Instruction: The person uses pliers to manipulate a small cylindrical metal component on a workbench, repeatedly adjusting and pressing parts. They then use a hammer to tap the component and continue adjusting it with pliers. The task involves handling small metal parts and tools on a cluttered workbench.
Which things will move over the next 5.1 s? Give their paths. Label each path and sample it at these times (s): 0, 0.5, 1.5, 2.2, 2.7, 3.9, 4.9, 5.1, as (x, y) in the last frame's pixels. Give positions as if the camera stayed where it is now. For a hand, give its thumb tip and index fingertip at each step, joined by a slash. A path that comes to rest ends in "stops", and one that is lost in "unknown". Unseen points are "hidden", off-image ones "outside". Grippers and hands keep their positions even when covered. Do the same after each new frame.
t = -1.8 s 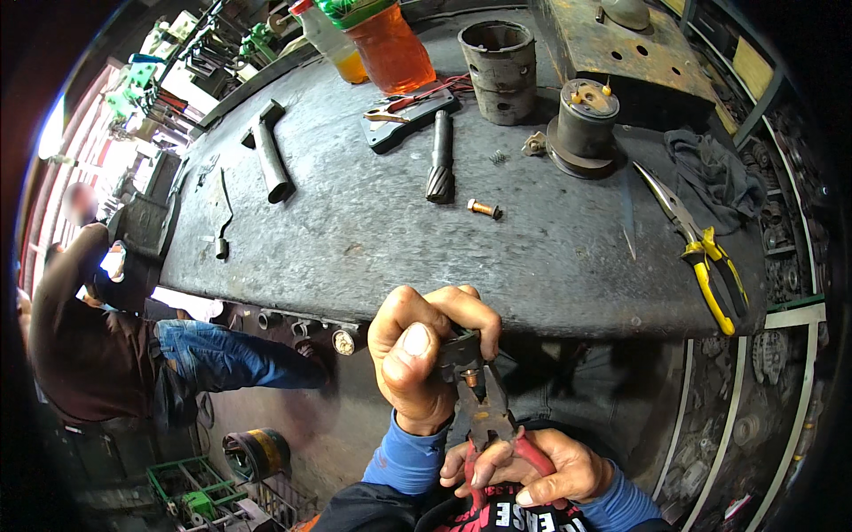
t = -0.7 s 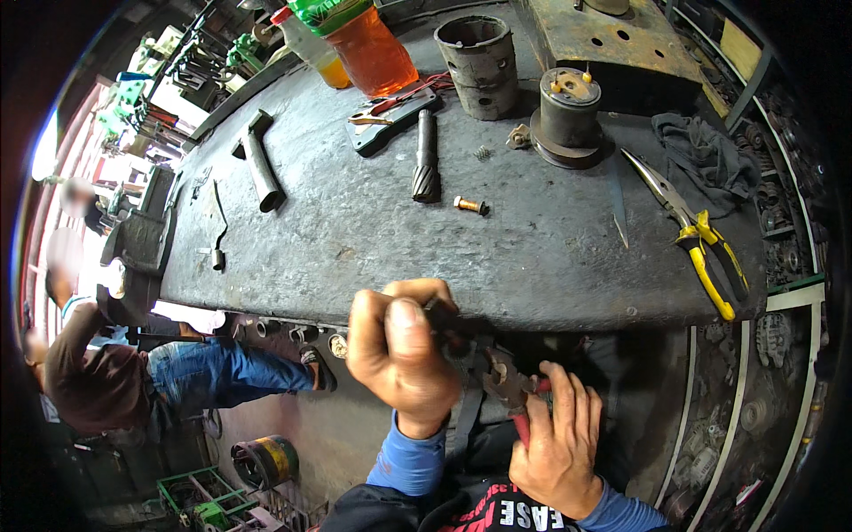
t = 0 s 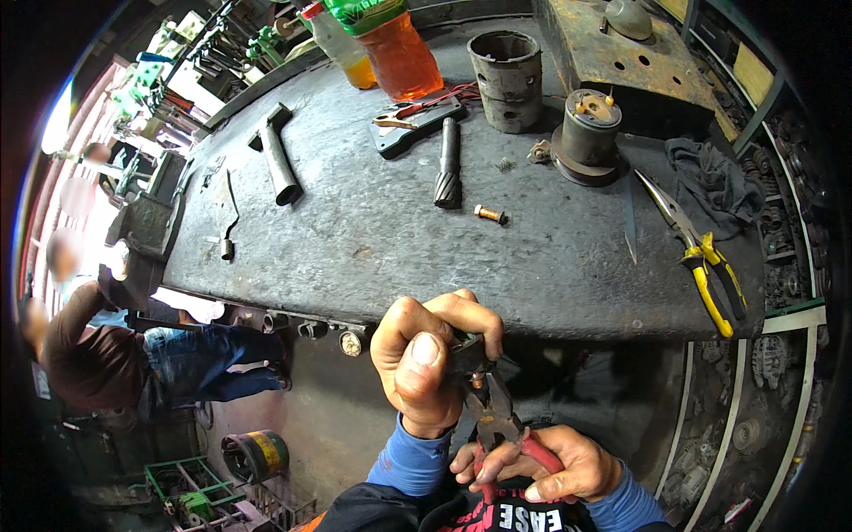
red-handled pliers: (497, 422) (505, 410) (533, 392) (507, 413) (518, 403) (512, 421) (519, 389) (519, 407)
black cylindrical cap with copper stud: (466, 358) (477, 351) (482, 328) (483, 346) (501, 337) (492, 356) (495, 336) (470, 332)
left hand: (423, 343)/(440, 338) (454, 330)/(457, 346) (441, 289)/(448, 321) (448, 324)/(463, 337) (483, 313)/(487, 331) (457, 337)/(470, 345) (468, 316)/(467, 328) (428, 309)/(444, 322)
right hand: (532, 500)/(477, 472) (528, 492)/(511, 473) (542, 448)/(538, 408) (544, 498)/(488, 469) (526, 479)/(523, 462) (543, 502)/(491, 475) (520, 441)/(528, 409) (521, 491)/(498, 444)

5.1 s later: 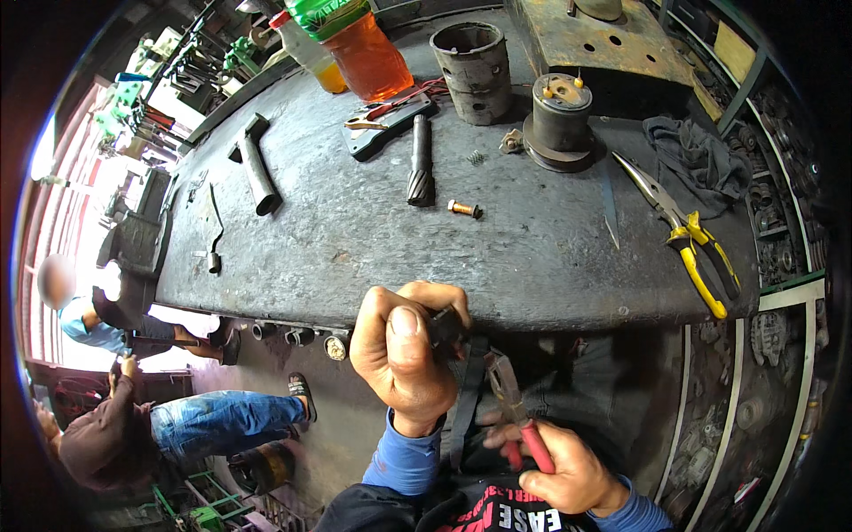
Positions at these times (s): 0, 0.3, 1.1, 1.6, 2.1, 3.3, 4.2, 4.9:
red-handled pliers: (510, 402) (498, 411) (504, 391) (516, 362) (504, 405) (504, 395) (532, 311) (512, 402)
black cylindrical cap with copper stud: (446, 330) (457, 353) (474, 325) (476, 310) (453, 332) (472, 333) (454, 265) (456, 331)
left hand: (399, 309)/(421, 322) (417, 334)/(437, 343) (443, 293)/(447, 320) (452, 284)/(466, 297) (409, 308)/(434, 318) (441, 304)/(447, 331) (408, 224)/(433, 269) (408, 307)/(443, 321)
right hand: (517, 486)/(491, 440) (529, 496)/(481, 463) (521, 470)/(523, 454) (526, 417)/(531, 385) (531, 489)/(483, 449) (516, 453)/(510, 414) (573, 345)/(593, 335) (525, 482)/(489, 452)

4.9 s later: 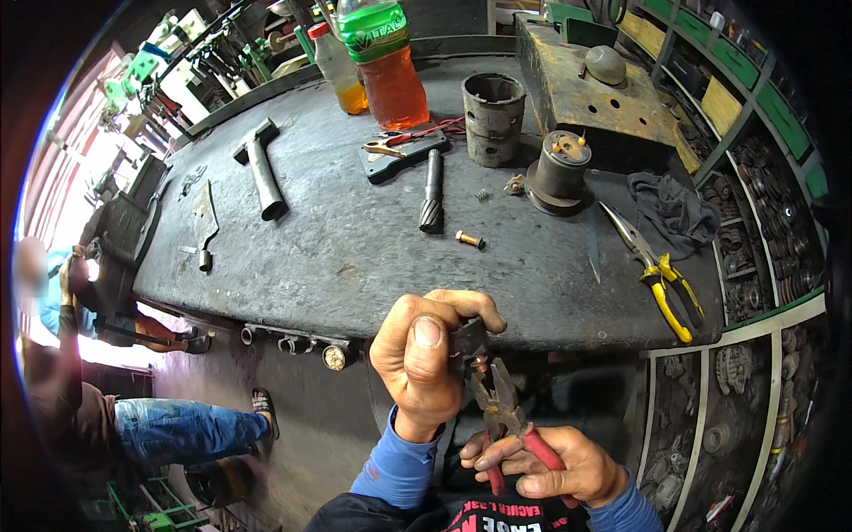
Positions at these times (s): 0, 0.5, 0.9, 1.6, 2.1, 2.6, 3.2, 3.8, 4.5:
red-handled pliers: (503, 414) (508, 410) (505, 416) (512, 383) (542, 409) (562, 374) (575, 381) (606, 378) (602, 327)
black cylindrical cap with copper stud: (469, 342) (482, 345) (486, 345) (482, 323) (454, 329) (495, 348) (514, 365) (521, 318) (536, 319)
left hand: (431, 316)/(454, 333) (451, 316)/(469, 334) (456, 303)/(464, 339) (459, 291)/(464, 325) (404, 280)/(452, 321) (453, 311)/(500, 326) (503, 321)/(509, 358) (513, 283)/(512, 319) (545, 348)/(519, 292)
right hand: (518, 486)/(481, 461) (536, 485)/(518, 475) (525, 493)/(519, 475) (518, 430)/(524, 406) (525, 471)/(510, 445) (596, 391)/(590, 360) (602, 395)/(615, 389) (602, 413)/(620, 395) (602, 417)/(643, 355)

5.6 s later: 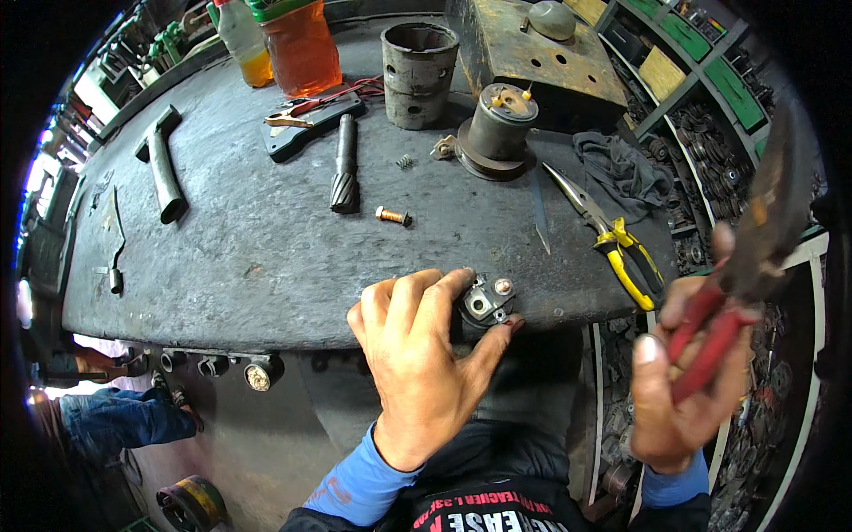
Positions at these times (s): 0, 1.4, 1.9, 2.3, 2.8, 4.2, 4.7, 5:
red-handled pliers: (752, 259) (526, 252) (496, 229) stops
black cylindrical cap with copper stud: (487, 302) (463, 315) (477, 342) (492, 369) (456, 367) (464, 356) (451, 346) (430, 344)
left hand: (495, 329)/(463, 276) (485, 347)/(450, 288) (473, 377)/(470, 309) (502, 407)/(482, 320) (449, 396)/(450, 310) (469, 386)/(442, 363) (449, 356)/(433, 354) (403, 313)/(395, 348)
right hand: (625, 356)/(677, 251) (554, 333)/(570, 255) (499, 368)/(510, 314) (498, 390)/(532, 368) (475, 407)/(503, 386) (475, 379)/(495, 342) (468, 381)/(484, 346) (522, 312)/(559, 267)

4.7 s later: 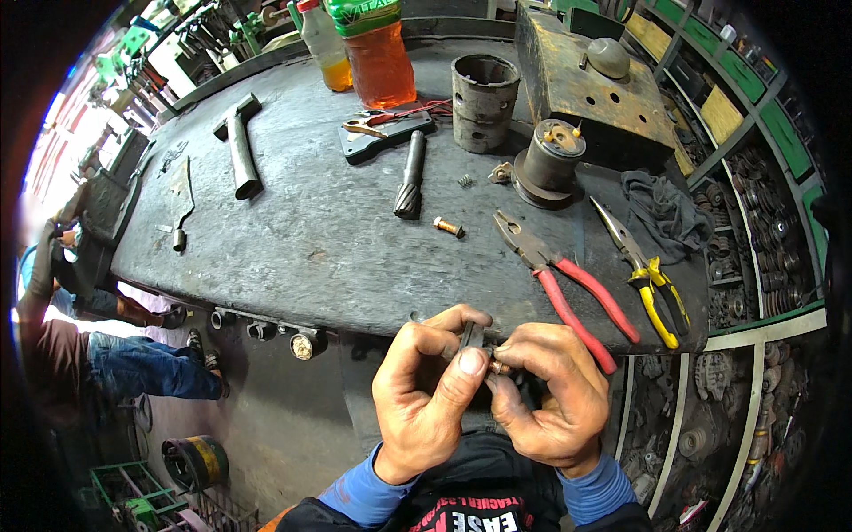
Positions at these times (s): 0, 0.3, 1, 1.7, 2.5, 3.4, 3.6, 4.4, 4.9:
red-handled pliers: (534, 253) (533, 252) (533, 381) (464, 414) (470, 441) (473, 435) (475, 441) (493, 415) (510, 414)
black cylindrical cap with copper stud: (478, 348) (460, 343) (435, 327) (468, 341) (468, 374) (487, 364) (489, 373) (506, 340) (475, 356)
left hand: (474, 355)/(461, 353) (442, 312)/(430, 341) (406, 273)/(439, 293) (444, 285)/(460, 314) (484, 330)/(453, 359) (490, 308)/(471, 347) (498, 320)/(473, 355) (509, 285)/(490, 319) (498, 313)/(458, 337)
right hand: (487, 383)/(505, 352) (550, 334)/(589, 297) (534, 446)/(525, 446) (492, 469)/(442, 475) (493, 493)/(484, 493) (487, 491)/(446, 493) (485, 494)/(462, 498) (514, 472)/(455, 469) (523, 468)/(510, 462)

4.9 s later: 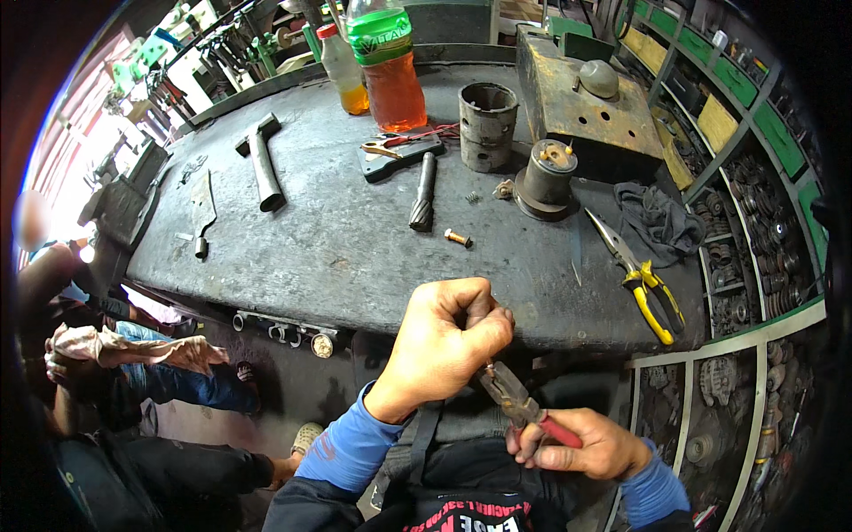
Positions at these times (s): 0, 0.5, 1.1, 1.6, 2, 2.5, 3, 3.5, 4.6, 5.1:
red-handled pliers: (519, 406) (505, 421) (505, 424) (513, 406) (535, 395) (509, 423) (502, 426) (505, 425) (489, 443) (486, 426)
black cylindrical cap with copper stud: (487, 351) (491, 345) (485, 361) (472, 335) (445, 325) (479, 364) (484, 360) (475, 358) (477, 367) (465, 359)
left hand: (508, 312)/(471, 333) (490, 305)/(453, 337) (496, 326)/(455, 349) (489, 315)/(470, 331) (475, 299)/(460, 329) (484, 321)/(442, 355) (483, 326)/(438, 354) (493, 329)/(452, 353) (483, 336)/(437, 362) (485, 330)/(442, 355)
right hand: (532, 460)/(520, 456) (529, 476)/(491, 476) (534, 476)/(499, 480) (506, 450)/(517, 430) (537, 432)/(543, 403) (530, 488)/(491, 473) (530, 485)/(488, 472) (523, 482)/(511, 481) (529, 496)/(476, 496) (498, 488)/(491, 486)

